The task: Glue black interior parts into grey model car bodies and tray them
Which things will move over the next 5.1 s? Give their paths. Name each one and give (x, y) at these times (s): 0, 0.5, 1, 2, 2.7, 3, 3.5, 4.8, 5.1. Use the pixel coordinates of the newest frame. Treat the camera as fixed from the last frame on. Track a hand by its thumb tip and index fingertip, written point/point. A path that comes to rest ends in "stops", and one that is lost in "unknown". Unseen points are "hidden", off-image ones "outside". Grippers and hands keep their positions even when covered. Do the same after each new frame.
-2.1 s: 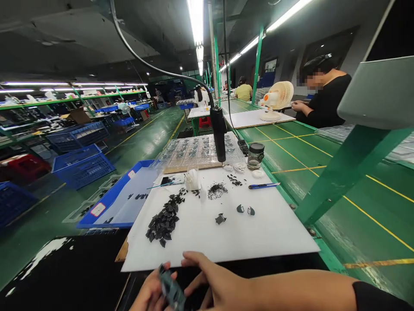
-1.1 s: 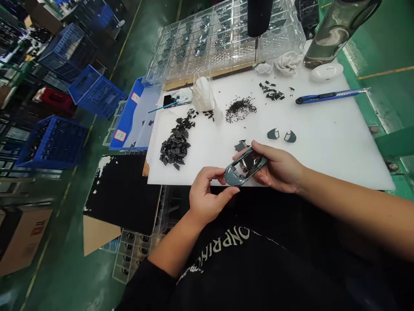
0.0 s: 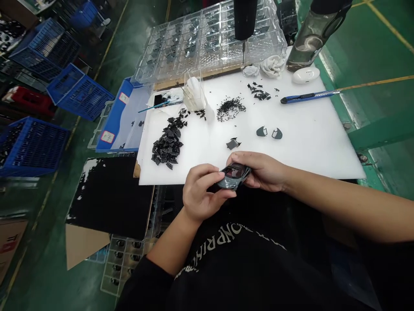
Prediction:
grey model car body: (233, 176) (224, 175) (226, 179) (227, 179) (228, 184) (229, 186) (228, 183) (236, 189) (235, 189)
left hand: (234, 193)/(222, 174) (220, 170)/(214, 159) (217, 175)/(213, 167) (216, 171)/(217, 169) (216, 173)/(220, 170) (216, 174)/(220, 170) (211, 173)/(207, 160) (225, 186)/(229, 173) (224, 187)/(228, 173)
right hand: (231, 156)/(231, 168) (231, 160)/(223, 188) (232, 169)/(226, 194) (232, 167)/(226, 195) (231, 171)/(228, 200) (232, 174)/(228, 201) (233, 169)/(225, 203) (233, 174)/(242, 191) (233, 174)/(242, 191)

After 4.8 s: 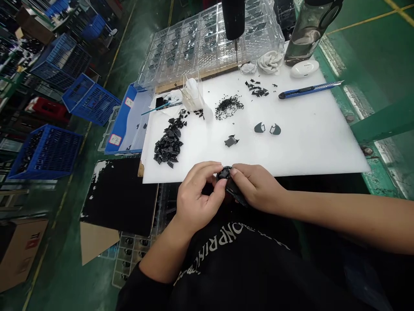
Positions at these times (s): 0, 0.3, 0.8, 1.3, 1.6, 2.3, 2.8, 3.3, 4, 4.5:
grey model car body: (232, 184) (230, 184) (231, 185) (230, 185) (230, 184) (231, 185) (232, 187) (232, 189) (224, 186) (223, 188)
left hand: (222, 182)/(223, 168) (221, 182)/(223, 168) (222, 183)/(224, 168) (222, 183)/(224, 168) (222, 183)/(224, 169) (217, 181)/(223, 168) (213, 177)/(223, 166) (215, 178)/(219, 165) (206, 182)/(212, 177) (206, 188)/(210, 182)
right hand: (229, 170)/(239, 186) (229, 170)/(238, 187) (230, 171)/(239, 186) (229, 171)/(240, 187) (229, 171)/(239, 186) (229, 170)/(234, 187) (226, 167)/(228, 187) (222, 171)/(224, 186) (218, 199)/(217, 191) (215, 204)/(218, 193)

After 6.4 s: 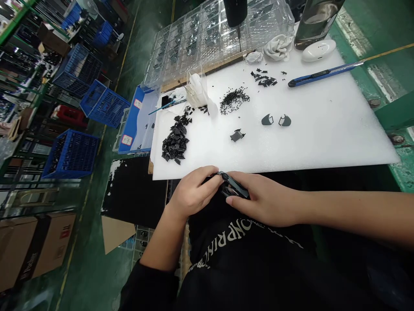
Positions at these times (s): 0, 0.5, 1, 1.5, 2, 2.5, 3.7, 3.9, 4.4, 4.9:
grey model car body: (232, 187) (233, 187) (233, 186) (232, 184) (233, 182) (234, 182) (235, 186) (233, 183) (230, 176) (235, 183)
left hand: (217, 183)/(223, 178) (216, 183)/(223, 178) (211, 179)/(215, 171) (215, 178)/(217, 173) (207, 175)/(211, 167) (206, 174)/(208, 165) (218, 186)/(216, 160) (219, 186)/(214, 160) (218, 180)/(216, 168) (224, 196)/(223, 187)
right hand: (227, 201)/(227, 195) (227, 201)/(226, 194) (225, 191)/(225, 189) (223, 193)/(224, 185) (228, 187)/(222, 183) (231, 186)/(222, 185) (233, 187)/(225, 191) (227, 182)/(225, 188) (225, 184)/(228, 188) (233, 184)/(222, 171)

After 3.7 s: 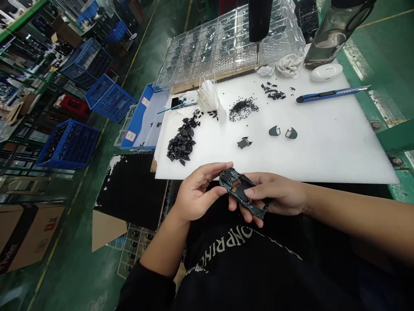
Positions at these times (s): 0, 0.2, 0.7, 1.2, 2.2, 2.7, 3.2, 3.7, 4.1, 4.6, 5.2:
grey model car body: (243, 192) (241, 189) (238, 182) (242, 189) (242, 192) (242, 192) (242, 193) (247, 192) (246, 192) (244, 188) (241, 184)
left hand: (226, 190)/(227, 165) (226, 191)/(225, 164) (225, 185)/(225, 173) (231, 201)/(231, 192) (232, 206)/(227, 193) (231, 205)/(225, 192) (240, 208)/(227, 194) (243, 209)/(238, 195) (239, 203)/(237, 192) (237, 197)/(237, 187) (229, 179)/(231, 182)
right hand: (242, 193)/(233, 196) (236, 188)/(232, 193) (233, 189)/(234, 193) (239, 190)/(230, 176) (239, 189)/(231, 178) (238, 191)/(230, 179) (237, 194)/(228, 184) (240, 191)/(231, 184) (238, 193)/(231, 183) (237, 191)/(231, 183) (233, 187)/(233, 191)

